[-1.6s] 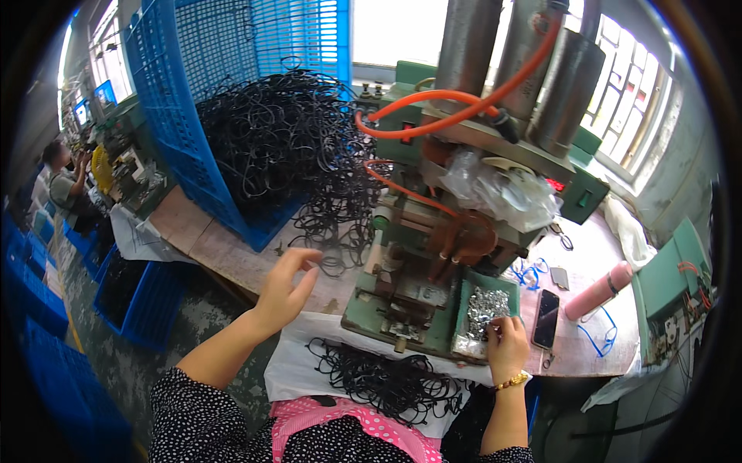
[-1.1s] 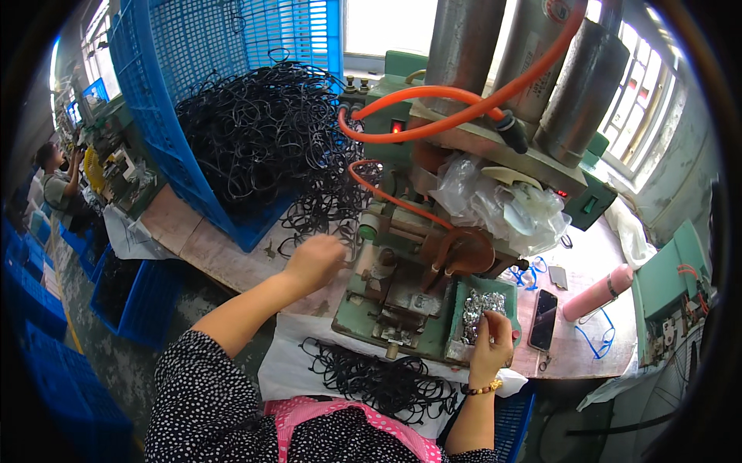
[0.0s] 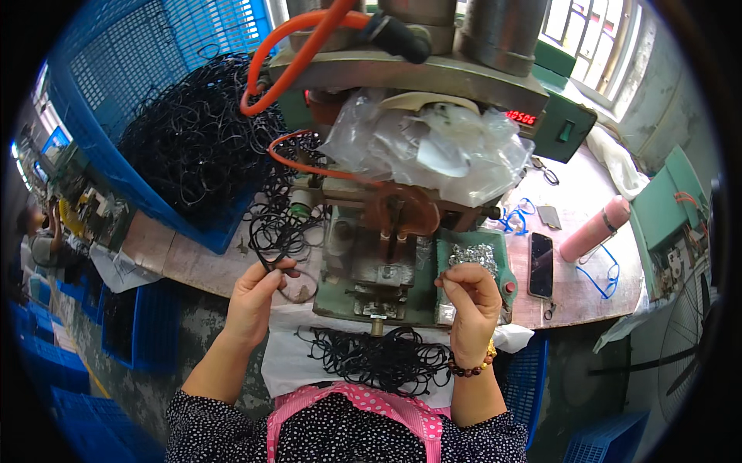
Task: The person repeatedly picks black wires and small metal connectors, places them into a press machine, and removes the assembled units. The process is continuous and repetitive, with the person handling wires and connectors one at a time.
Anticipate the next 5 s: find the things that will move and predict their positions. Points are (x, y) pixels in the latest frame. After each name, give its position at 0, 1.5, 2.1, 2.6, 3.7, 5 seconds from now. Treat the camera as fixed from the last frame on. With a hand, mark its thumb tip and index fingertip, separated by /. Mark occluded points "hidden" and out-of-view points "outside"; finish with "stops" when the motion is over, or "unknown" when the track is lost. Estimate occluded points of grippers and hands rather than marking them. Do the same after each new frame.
black plastic eyeglass frame: (278, 266) (397, 255) (415, 278) (410, 266) (410, 266) hidden
black plastic eyeglass frame: hidden hidden hidden hidden (291, 271) (298, 208)
small metal connector: (442, 278) hidden hidden hidden hidden (384, 266)
left hand: (273, 272)/(284, 259) (382, 281)/(380, 262) (399, 290)/(391, 274) (325, 240)/(319, 235) (290, 267)/(286, 274) (288, 222)/(301, 207)
right hand: (445, 284)/(451, 278) (459, 274)/(469, 252) (461, 286)/(466, 281) (476, 279)/(480, 278) (470, 285)/(469, 280) (388, 270)/(408, 240)

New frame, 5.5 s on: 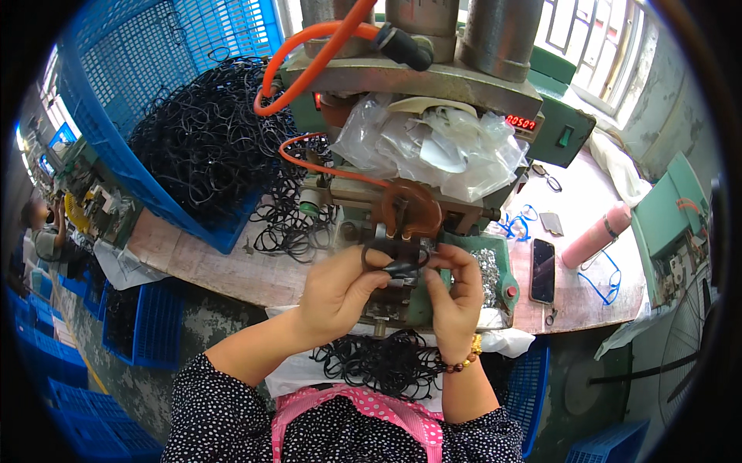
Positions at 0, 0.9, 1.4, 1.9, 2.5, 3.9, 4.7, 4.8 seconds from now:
black plastic eyeglass frame: (394, 258) (435, 261) (433, 263) (433, 263) hidden hidden hidden hidden
black plastic eyeglass frame: hidden hidden hidden (245, 190) (260, 171) (298, 204) (395, 277) (400, 268)
left hand: (380, 276)/(385, 267) (384, 281)/(380, 261) (251, 226)/(251, 217) (243, 191)/(244, 190) (237, 175)/(247, 170) (299, 214)/(304, 201) (388, 285)/(392, 269) (390, 285)/(392, 267)
right hand: (428, 273)/(440, 248) (468, 280)/(472, 278) (473, 288)/(476, 284) (476, 290)/(471, 283) (475, 290)/(472, 282) (391, 273)/(412, 240) (491, 282)/(503, 263) (500, 288)/(514, 271)

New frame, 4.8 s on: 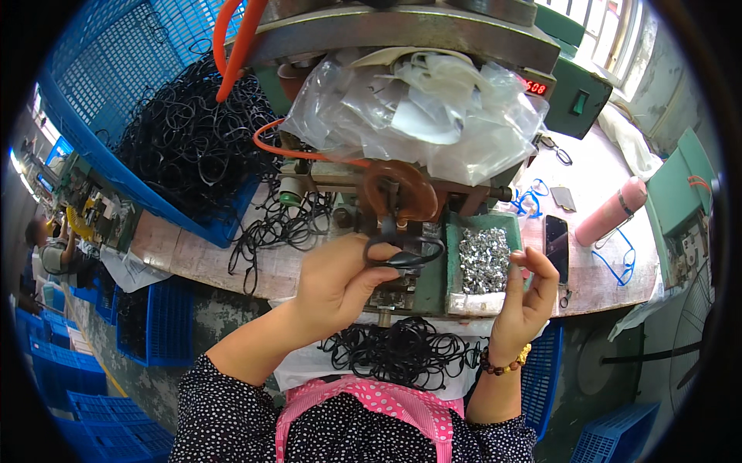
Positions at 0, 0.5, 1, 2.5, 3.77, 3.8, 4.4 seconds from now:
black plastic eyeglass frame: (405, 252) (431, 258) (440, 250) hidden hidden hidden hidden
black plastic eyeglass frame: (248, 266) (248, 266) (248, 263) (305, 232) (283, 213) (282, 211) (286, 204)
small metal connector: hidden hidden hidden (438, 241) (403, 255) (402, 255) (390, 254)
left hand: (391, 277)/(392, 256) (404, 279)/(395, 258) (237, 232)/(239, 232) (287, 253)/(309, 245) (267, 229)/(284, 212) (265, 227)/(281, 210) (276, 227)/(287, 208)
right hand: (512, 272)/(527, 254) (471, 278)/(479, 272) (484, 269)/(488, 267) (439, 264)/(439, 256) (406, 265)/(415, 257) (404, 265)/(414, 255) (396, 258)/(412, 234)

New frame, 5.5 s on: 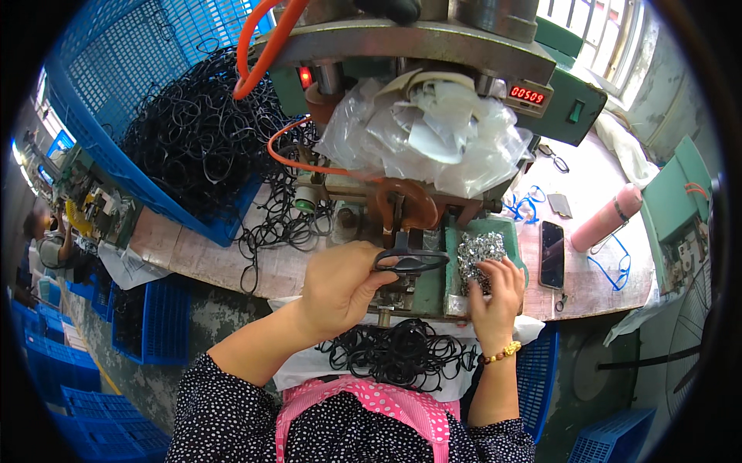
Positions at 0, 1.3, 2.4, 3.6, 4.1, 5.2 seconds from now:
black plastic eyeglass frame: (410, 262) (434, 253) hidden hidden hidden hidden
black plastic eyeglass frame: (249, 264) (239, 246) (311, 226) (412, 267) (435, 259) (440, 253)
left hand: (390, 277)/(387, 262) (244, 249)/(239, 247) (304, 243)/(314, 230) (395, 278)/(392, 261) (400, 275)/(393, 257) (243, 248)/(242, 248)
right hand: (475, 284)/(482, 270) (481, 276)/(478, 271) (393, 259)/(416, 220) (510, 270)/(514, 260) (470, 268)/(474, 263) (484, 271)/(486, 266)

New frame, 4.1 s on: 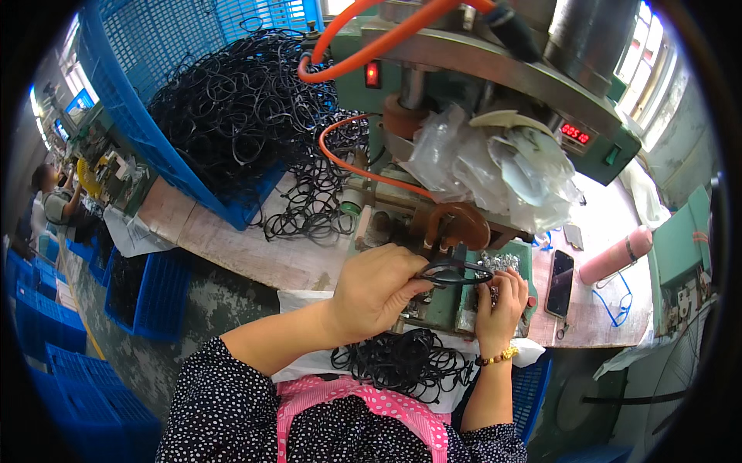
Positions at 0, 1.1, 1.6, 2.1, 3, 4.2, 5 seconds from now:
black plastic eyeglass frame: hidden (249, 231) (270, 226) (337, 188) (436, 268) (457, 266) (457, 266)
small metal connector: hidden hidden (494, 281) (443, 259) hidden hidden hidden
left hand: (429, 286)/(425, 267) (261, 234)/(258, 234) (268, 235)/(279, 224) (333, 209)/(341, 189) (425, 282)/(423, 267) (319, 220)/(319, 213) (307, 240)/(312, 235)
right hand: (484, 286)/(489, 282) (498, 290)/(500, 286) (496, 291)/(496, 286) (442, 270)/(453, 255) (529, 290)/(542, 276) (499, 286)/(499, 281) (500, 288)/(499, 280)

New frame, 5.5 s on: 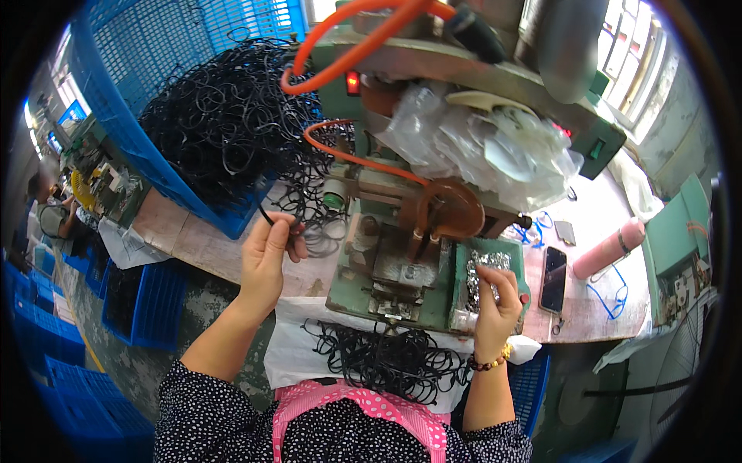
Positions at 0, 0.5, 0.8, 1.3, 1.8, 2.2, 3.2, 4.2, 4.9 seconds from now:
black plastic eyeglass frame: (290, 220) (329, 195) (389, 253) (425, 267) (436, 265) (445, 268) (445, 268) hidden hidden
black plastic eyeglass frame: hidden hidden hidden hidden hidden hidden (309, 252) (330, 194) (436, 255)
small metal connector: (479, 269) (407, 267) hidden hidden hidden hidden hidden hidden hidden
small metal connector: hidden hidden hidden hidden hidden hidden (486, 283) (424, 260) hidden
left hand: (283, 224)/(297, 226) (317, 205)/(332, 197) (381, 262)/(389, 256) (415, 284)/(407, 271) (389, 273)/(389, 262) (319, 234)/(322, 227) (303, 257)/(304, 260) (320, 216)/(335, 194) (404, 274)/(414, 262)
right hand: (481, 282)/(480, 271) (410, 270)/(438, 232) (424, 270)/(447, 235) (511, 285)/(512, 275) (475, 285)/(480, 281) (476, 289)/(479, 285) (489, 290)/(489, 286) (426, 272)/(437, 248) (491, 281)/(505, 258)

